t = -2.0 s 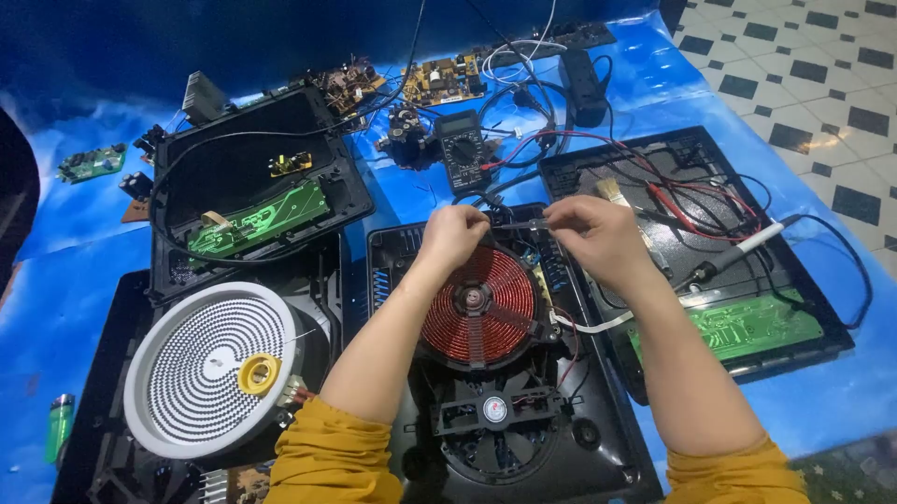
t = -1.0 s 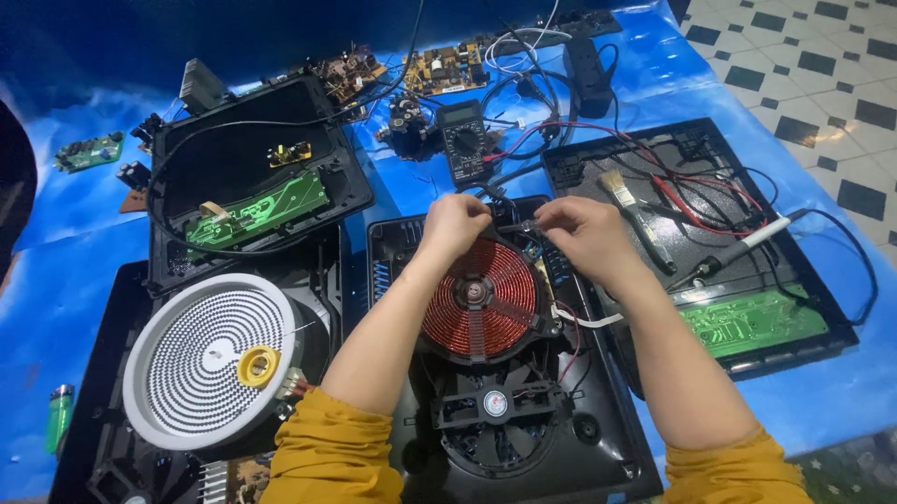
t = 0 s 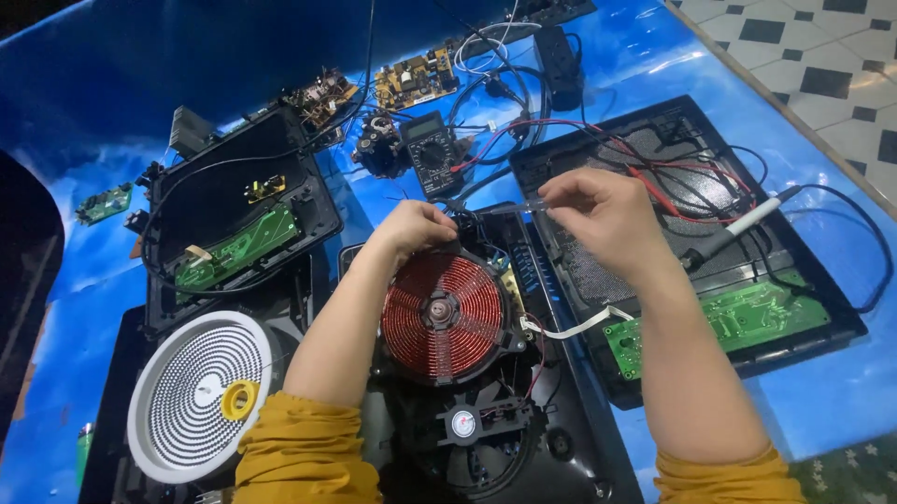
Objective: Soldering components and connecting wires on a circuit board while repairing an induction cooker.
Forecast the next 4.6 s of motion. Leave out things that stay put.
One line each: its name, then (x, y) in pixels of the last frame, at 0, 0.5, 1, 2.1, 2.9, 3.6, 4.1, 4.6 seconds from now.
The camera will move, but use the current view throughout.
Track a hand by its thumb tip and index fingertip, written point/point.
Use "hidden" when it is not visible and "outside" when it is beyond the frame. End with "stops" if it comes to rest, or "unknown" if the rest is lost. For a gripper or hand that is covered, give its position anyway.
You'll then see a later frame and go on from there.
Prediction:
clear-handled tester screwdriver: (524, 207) (523, 210) (480, 207) (459, 202) (455, 207) (457, 185) (463, 180) (465, 182)
left hand: (453, 237)/(452, 227) (462, 237)/(461, 223) (472, 233)/(471, 221) (473, 229)/(476, 220) (465, 233)/(478, 216) (477, 233)/(480, 218) stops
right hand: (551, 209)/(544, 201) (550, 215)/(541, 203) (488, 205)/(480, 182) (473, 193)/(461, 175) (465, 197)/(455, 182) (455, 186)/(446, 165) (451, 187)/(454, 183) (452, 185)/(458, 181)

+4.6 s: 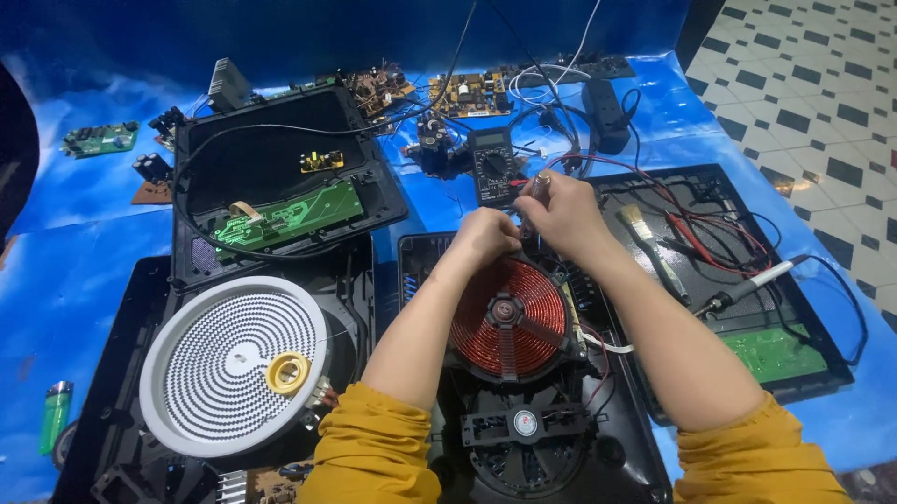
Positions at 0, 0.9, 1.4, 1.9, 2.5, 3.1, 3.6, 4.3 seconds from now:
right hand: (519, 201)/(524, 199) (516, 204)/(520, 200) (519, 198)/(521, 197) (516, 199)/(519, 196) (518, 191)/(522, 193) (514, 192)/(522, 190) (537, 172)/(533, 159) (524, 181)/(519, 164)

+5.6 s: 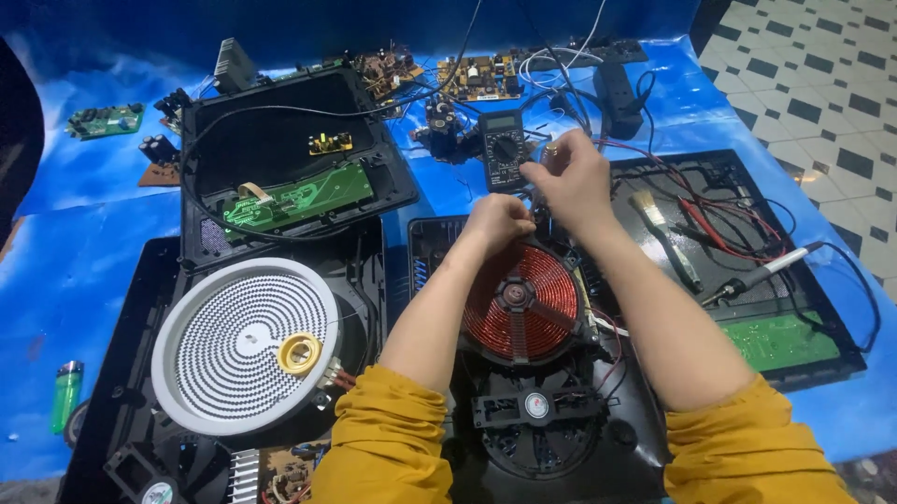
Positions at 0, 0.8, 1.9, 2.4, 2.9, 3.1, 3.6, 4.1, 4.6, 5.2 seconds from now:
left hand: (533, 233)/(530, 227) (519, 228)/(530, 220) (545, 213)/(538, 203) (547, 199)/(545, 184) (552, 196)/(547, 155) (548, 193)/(543, 163) (549, 202)/(551, 172) (548, 203)/(544, 184) (537, 200)/(541, 186) (539, 207)/(540, 196)
right hand: (529, 166)/(548, 158) (545, 176)/(555, 169) (541, 154)/(538, 140) (526, 157)/(539, 157) (531, 155)/(537, 143) (535, 155)/(536, 142) (529, 160)/(541, 155) (543, 156)/(558, 160) (540, 172)/(534, 163) (548, 175)/(538, 160)

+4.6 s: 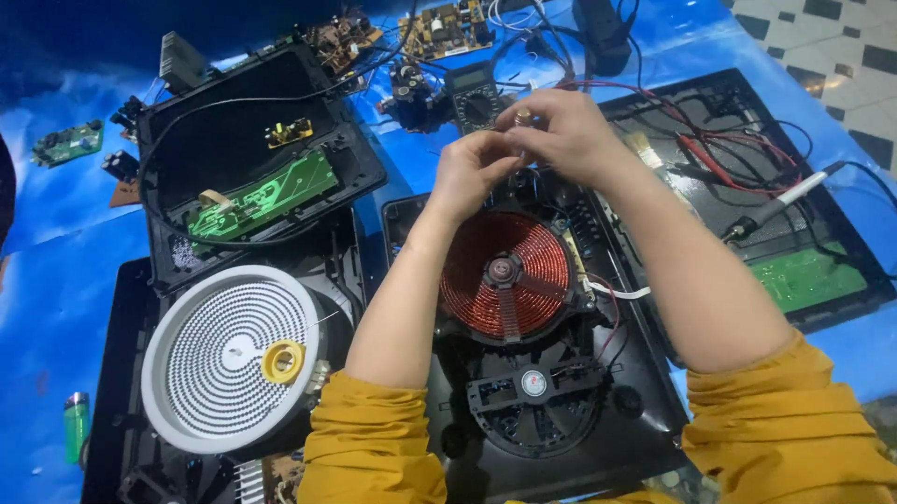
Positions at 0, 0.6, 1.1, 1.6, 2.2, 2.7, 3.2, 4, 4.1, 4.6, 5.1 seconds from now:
clear-handled tester screwdriver: (524, 137) (525, 140) (513, 142) (516, 134) (520, 154) (512, 162) (524, 137) (499, 141) (500, 141) (655, 140) (702, 178)
left hand: (515, 165)/(518, 149) (517, 173)/(517, 160) (514, 177)/(509, 163) (530, 171)/(521, 157) (512, 204)/(507, 191) (511, 200)/(515, 190) (527, 181)/(515, 159) (510, 174)/(505, 161) (517, 168)/(509, 156) (503, 201)/(503, 193) (500, 199)/(499, 188)
right hand: (509, 135)/(503, 124) (517, 137)/(505, 122) (498, 146)/(503, 128) (505, 123)/(508, 114) (504, 137)/(517, 129) (513, 149)/(505, 138) (506, 134)/(529, 135) (493, 140)/(496, 127) (491, 139)/(496, 129) (647, 126)/(653, 115) (693, 164)/(692, 162)

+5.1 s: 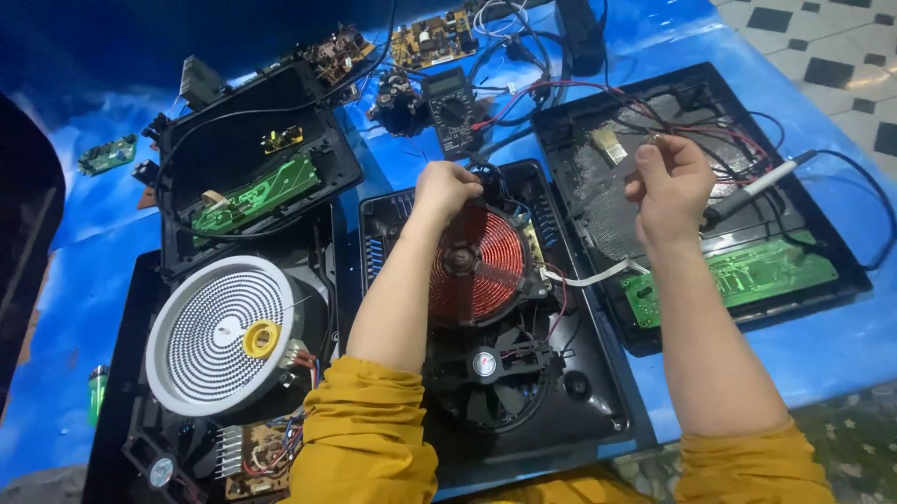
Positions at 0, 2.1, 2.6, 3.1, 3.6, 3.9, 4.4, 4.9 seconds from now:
clear-handled tester screwdriver: (649, 157) (810, 282) (777, 330) (682, 351) (658, 351) (658, 351) (658, 351) (678, 365)
right hand: (647, 145)/(647, 143) outside/(883, 272) (870, 328)/outside (732, 348)/(741, 324) (616, 405)/(613, 345) (621, 398)/(613, 353) (664, 373)/(659, 347) (717, 385)/(729, 356)

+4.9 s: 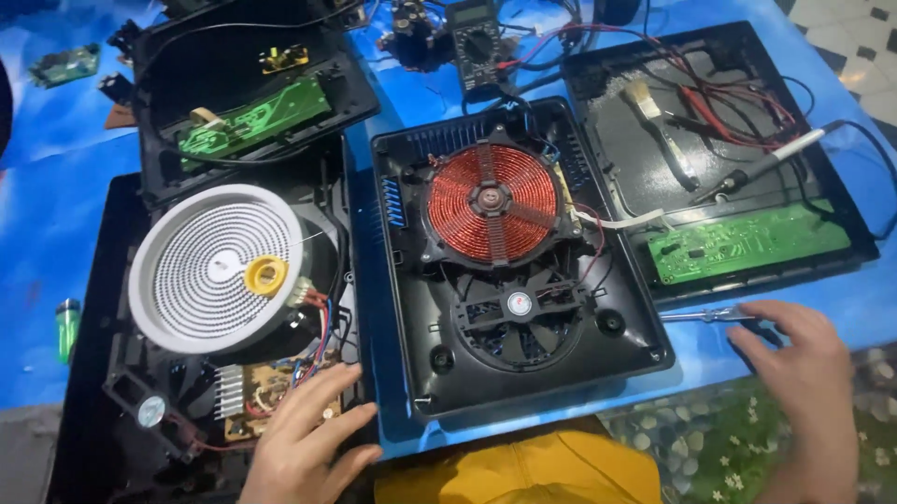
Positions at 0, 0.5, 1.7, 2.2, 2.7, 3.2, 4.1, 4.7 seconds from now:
clear-handled tester screwdriver: (715, 315) (732, 311) (803, 329) (777, 315) (783, 317) (779, 317) (770, 316) (757, 308)
black cooling fan with bracket: (519, 304) (519, 304) (525, 299) (521, 293) (515, 261) (535, 299) (523, 301) (522, 297)
left hand: (378, 457)/(373, 414) (392, 444)/(381, 404) (520, 330)/(535, 288) (515, 315)/(524, 287) (507, 267)/(507, 247) (527, 320)/(534, 287) (514, 319)/(527, 296) (515, 318)/(526, 295)
right hand: (735, 336)/(749, 309) (741, 319)/(762, 301) (808, 353)/(821, 328) (776, 337)/(788, 312) (788, 332)/(791, 314) (782, 334)/(788, 314) (774, 330)/(778, 311) (762, 332)/(765, 313)

